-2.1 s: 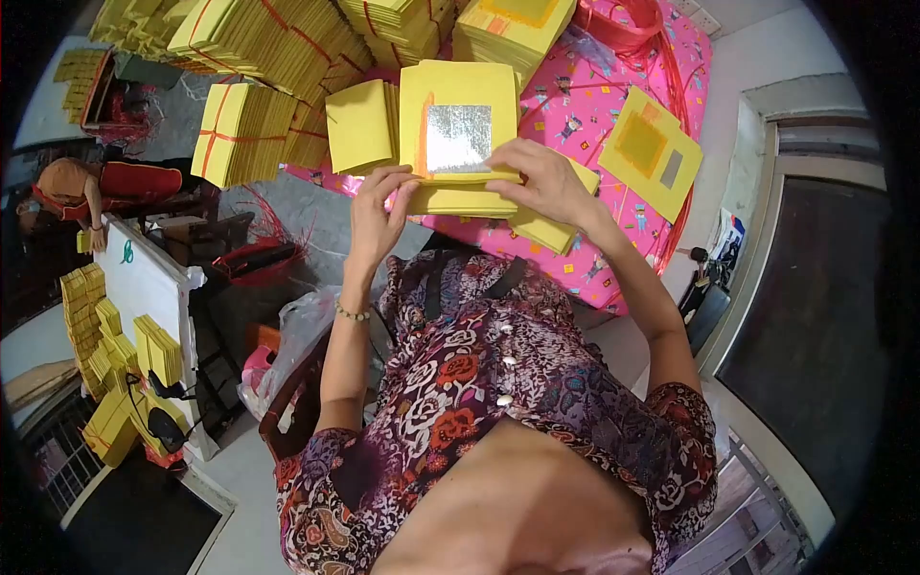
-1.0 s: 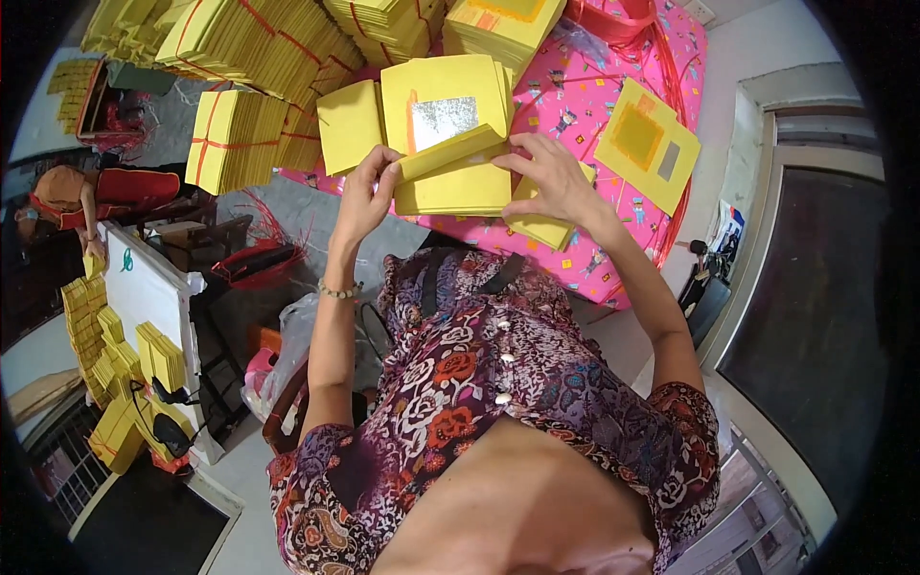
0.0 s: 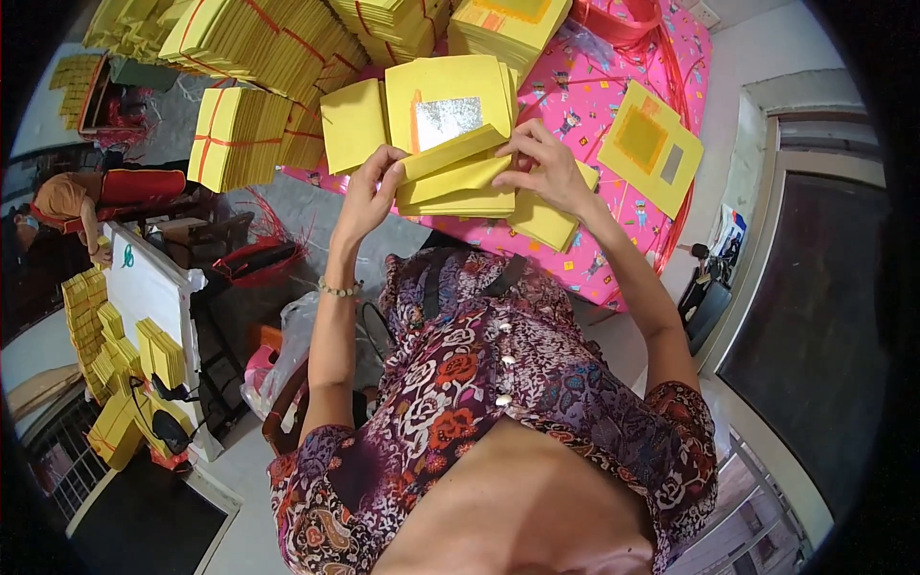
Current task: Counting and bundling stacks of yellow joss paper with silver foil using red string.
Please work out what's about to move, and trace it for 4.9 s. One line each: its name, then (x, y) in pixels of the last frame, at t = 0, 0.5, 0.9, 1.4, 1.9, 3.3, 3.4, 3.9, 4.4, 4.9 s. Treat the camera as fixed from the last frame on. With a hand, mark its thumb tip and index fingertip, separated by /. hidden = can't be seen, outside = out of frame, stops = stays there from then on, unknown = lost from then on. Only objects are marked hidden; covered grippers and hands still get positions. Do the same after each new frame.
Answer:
left hand: (399, 164)/(401, 166) (424, 196)/(415, 172) (423, 198)/(418, 174) (420, 187)/(418, 168) (417, 195)/(447, 169) (455, 207)/(460, 179) (456, 208)/(460, 178) (455, 206)/(457, 178) (455, 208)/(455, 175) (450, 202)/(453, 173)
right hand: (498, 187)/(505, 159) (491, 170)/(511, 152) (493, 173)/(511, 152) (499, 203)/(503, 165) (504, 212)/(508, 179) (478, 189)/(482, 170) (477, 189)/(482, 171) (477, 195)/(479, 182) (483, 203)/(483, 186) (483, 208)/(488, 191)

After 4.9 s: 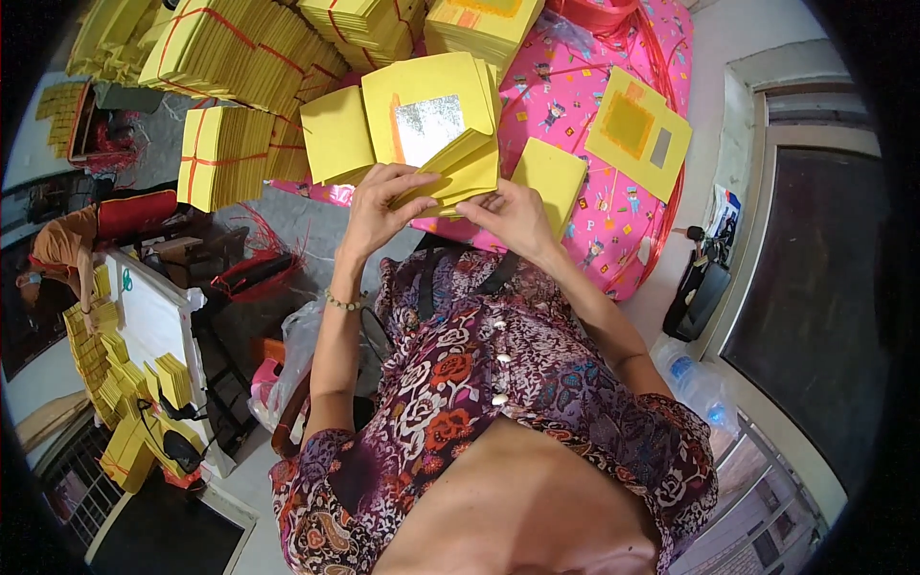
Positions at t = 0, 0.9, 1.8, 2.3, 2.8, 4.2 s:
thin batch of yellow joss paper sheets: (430, 129) (432, 125) (444, 133) (447, 153) (426, 161) (441, 154)
left hand: (432, 205)/(432, 176) (438, 208)/(419, 171) (374, 191)/(357, 173) (378, 185)/(347, 170) (372, 188)/(338, 175) (362, 188)/(347, 166)
right hand: (465, 209)/(470, 191) (490, 163)/(498, 153) (567, 97)/(533, 83) (570, 134)/(535, 118) (563, 128)/(530, 124) (521, 150)/(516, 123)

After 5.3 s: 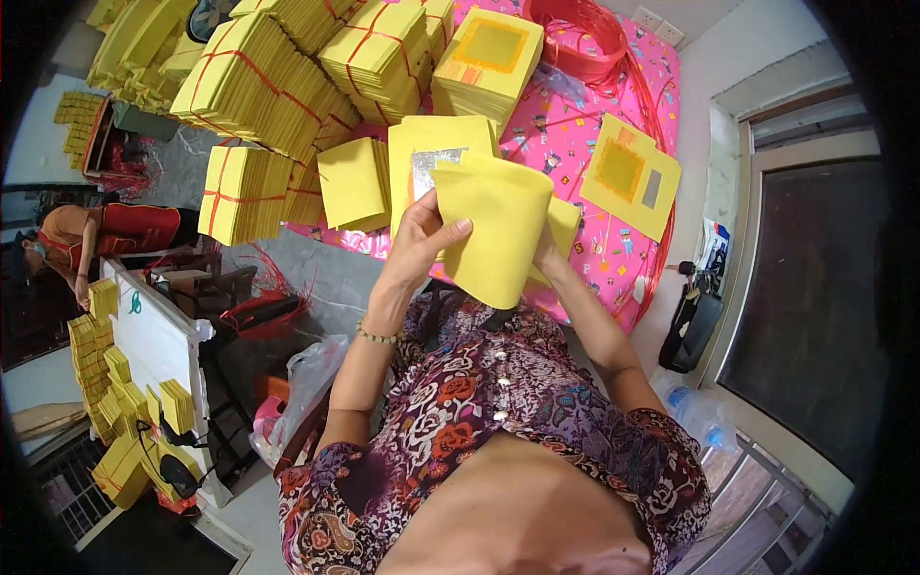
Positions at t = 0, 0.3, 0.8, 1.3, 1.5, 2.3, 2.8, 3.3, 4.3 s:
thin batch of yellow joss paper sheets: (494, 227) (473, 206) (479, 203) (479, 204) (482, 203) (484, 210) (491, 206) (496, 212) (492, 214)
left hand: (469, 221)/(466, 185) (459, 193)/(454, 165) (463, 181)/(463, 161) (465, 181)/(469, 163) (464, 183)/(468, 160) (463, 183)/(458, 152) (470, 190)/(461, 160) (475, 195)/(468, 168) (473, 191)/(471, 170)
right hand: (500, 200)/(485, 183) (508, 191)/(497, 170) (494, 191)/(488, 177) (495, 191)/(486, 180) (493, 198)/(495, 171) (497, 214)/(500, 178) stops

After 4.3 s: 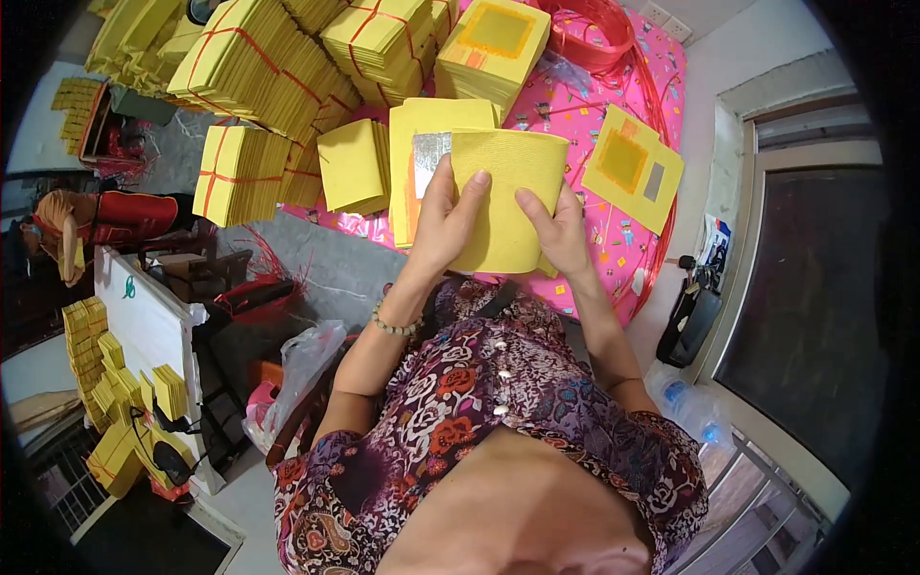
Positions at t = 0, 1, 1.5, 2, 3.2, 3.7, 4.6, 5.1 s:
thin batch of yellow joss paper sheets: (505, 198) (491, 180) (489, 177) (503, 189) (525, 220) (559, 236) (583, 238) (618, 251)
left hand: (486, 173)/(484, 150) (473, 148)/(478, 148) (472, 144)/(475, 146) (485, 161)/(486, 143) (510, 192)/(508, 171) (552, 204)/(550, 188) (584, 213)/(579, 197) (621, 228)/(610, 221)
right hand: (521, 195)/(520, 165) (504, 157)/(492, 157) (504, 155)/(491, 155) (516, 182)/(511, 163) (568, 186)/(555, 183) (583, 232)/(571, 225) (602, 272)/(593, 272) (637, 242)/(630, 244)

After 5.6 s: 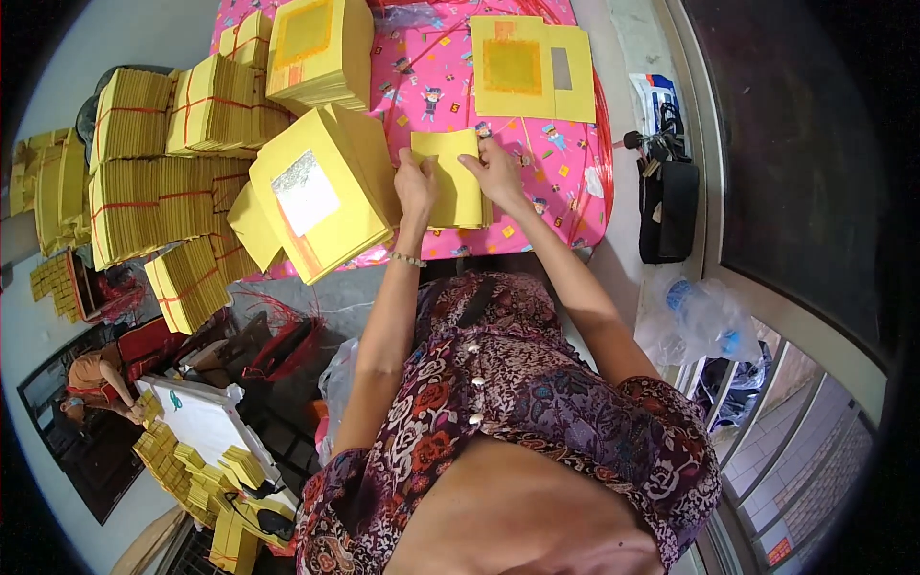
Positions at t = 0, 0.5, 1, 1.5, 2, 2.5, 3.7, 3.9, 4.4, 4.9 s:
stack of folded yellow joss paper: (460, 187) (454, 177) (450, 176) (452, 184) (470, 182) (462, 189) (446, 202) (448, 201) (462, 194) (443, 194)
left hand: (430, 158)/(414, 158) (427, 153)/(409, 150) (445, 159)/(441, 157) (446, 169)/(446, 169) (461, 195)/(451, 158) unknown
right hand: (460, 158)/(475, 151) (465, 162)/(497, 148) (455, 176)/(490, 164) (461, 185)/(492, 165) (493, 218)/(531, 158) (482, 250)/(562, 157) (464, 298)/(504, 203) (466, 301)/(502, 207) (479, 231)/(511, 161) (431, 207)/(444, 182)

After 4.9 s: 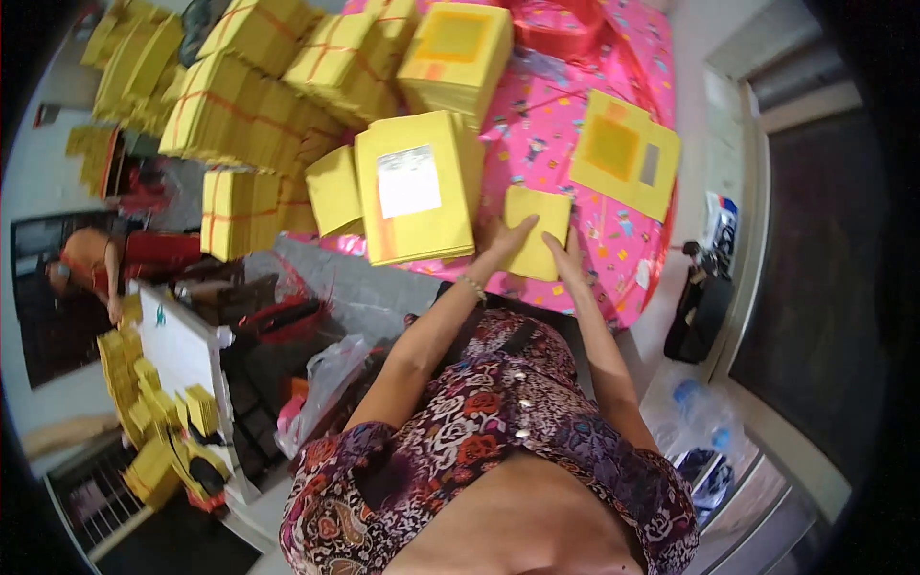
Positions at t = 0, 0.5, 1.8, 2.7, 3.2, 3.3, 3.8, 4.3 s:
stack of folded yellow joss paper: (335, 191) (335, 191) (337, 187) (341, 178) (284, 256) (279, 259) (398, 274) (504, 273)
left hand: (545, 221)/(529, 214) (386, 248)/(384, 232) (290, 190)/(293, 194) (284, 180)/(292, 171) (236, 272)/(250, 243) (234, 284)/(246, 249) (353, 321)/(374, 262) (487, 301)/(512, 263)
right hand: (551, 236)/(564, 222) (528, 231)/(546, 220) (306, 175)/(340, 167) (314, 162)/(336, 159) (225, 224)/(263, 194) (218, 252)/(248, 198) (363, 371)/(415, 276) (535, 378)/(603, 283)

